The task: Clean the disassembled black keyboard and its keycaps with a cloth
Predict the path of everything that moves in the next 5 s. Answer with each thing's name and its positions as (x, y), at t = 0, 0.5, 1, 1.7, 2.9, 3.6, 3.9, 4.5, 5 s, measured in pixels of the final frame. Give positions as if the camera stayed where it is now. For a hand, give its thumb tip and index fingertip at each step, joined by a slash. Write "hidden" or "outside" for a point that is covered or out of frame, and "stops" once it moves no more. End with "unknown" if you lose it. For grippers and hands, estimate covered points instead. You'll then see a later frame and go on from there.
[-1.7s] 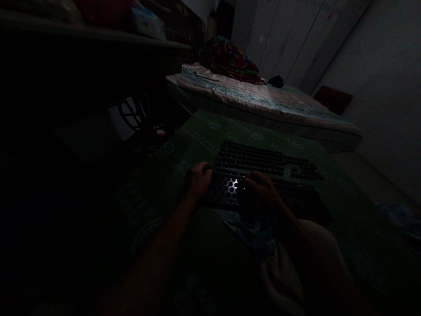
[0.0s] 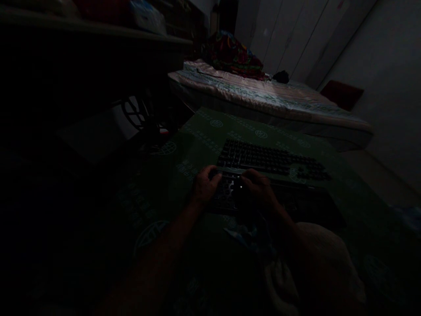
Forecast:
blue cleaning cloth: (252, 226) (252, 226) (248, 226) (246, 226) (238, 225) (236, 226) (235, 225) (231, 223) (228, 221)
left hand: (219, 174)/(219, 168) (220, 173)/(218, 169) (220, 170)/(221, 171) (219, 169)/(222, 173) (216, 167)/(220, 178) (212, 166)/(220, 174) (210, 164)/(220, 171) unknown
right hand: (242, 180)/(242, 183) (242, 181)/(243, 184) (235, 181)/(237, 184) (233, 183)/(237, 186) (224, 183)/(229, 186) (222, 183)/(227, 186) (217, 181)/(220, 184) (215, 181)/(218, 184) (211, 180)/(212, 182)

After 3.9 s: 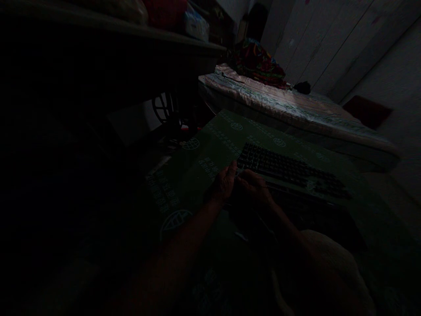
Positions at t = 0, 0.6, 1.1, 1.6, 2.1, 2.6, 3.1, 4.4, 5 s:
right hand: (239, 180)/(240, 183) (237, 179)/(239, 183) (235, 177)/(234, 179) (234, 182)/(236, 186) (245, 177)/(247, 182) (239, 183)/(241, 186) (247, 182)/(249, 185) (241, 190)/(243, 195) (242, 194)/(243, 197)

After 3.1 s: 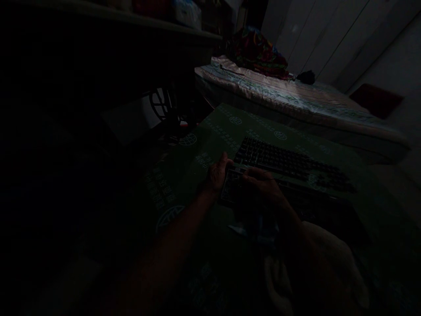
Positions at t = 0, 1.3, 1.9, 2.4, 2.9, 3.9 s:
right hand: (243, 177)/(245, 181) (236, 185)/(239, 190) (237, 189)/(240, 193) (246, 187)/(247, 189) (249, 186)/(250, 188) (248, 186)/(251, 190)

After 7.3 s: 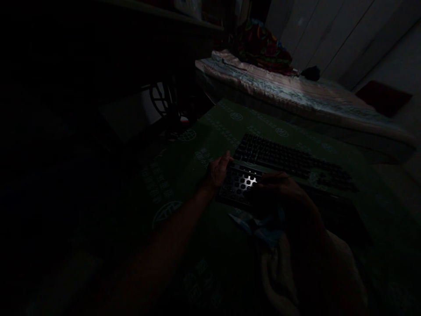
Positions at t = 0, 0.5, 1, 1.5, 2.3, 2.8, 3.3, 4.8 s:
right hand: (256, 188)/(256, 190) (253, 183)/(253, 185) (250, 183)/(251, 186) (249, 186)/(249, 188) (255, 181)/(256, 183) (258, 180)/(259, 183) (257, 180)/(258, 182) (270, 184)/(270, 184)

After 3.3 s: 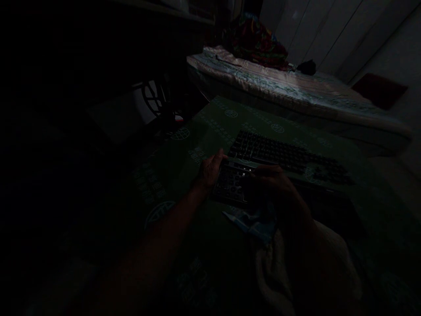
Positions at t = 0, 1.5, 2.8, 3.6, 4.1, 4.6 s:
left hand: (222, 149)/(229, 160) (221, 150)/(229, 160) (222, 150)/(229, 160) (226, 152)/(230, 161) (230, 162)/(231, 160) (231, 163)/(232, 160)
right hand: (251, 178)/(252, 180) (264, 181)/(264, 182) (257, 185)/(256, 188) (257, 185)/(257, 187) (263, 186)/(263, 188) unknown

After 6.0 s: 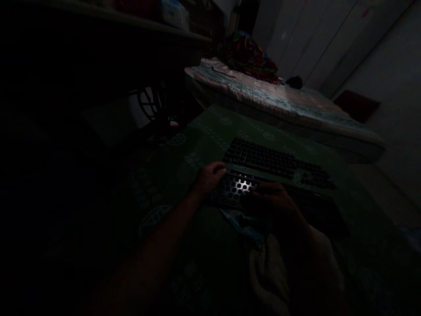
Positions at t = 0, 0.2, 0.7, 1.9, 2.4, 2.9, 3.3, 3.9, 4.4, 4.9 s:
right hand: (251, 195)/(253, 198) (248, 195)/(249, 198) (247, 197)/(248, 199) (254, 197)/(254, 199) (247, 197)/(249, 199) (245, 201)/(246, 203) (263, 180)/(262, 183) (255, 187)/(254, 187) stops

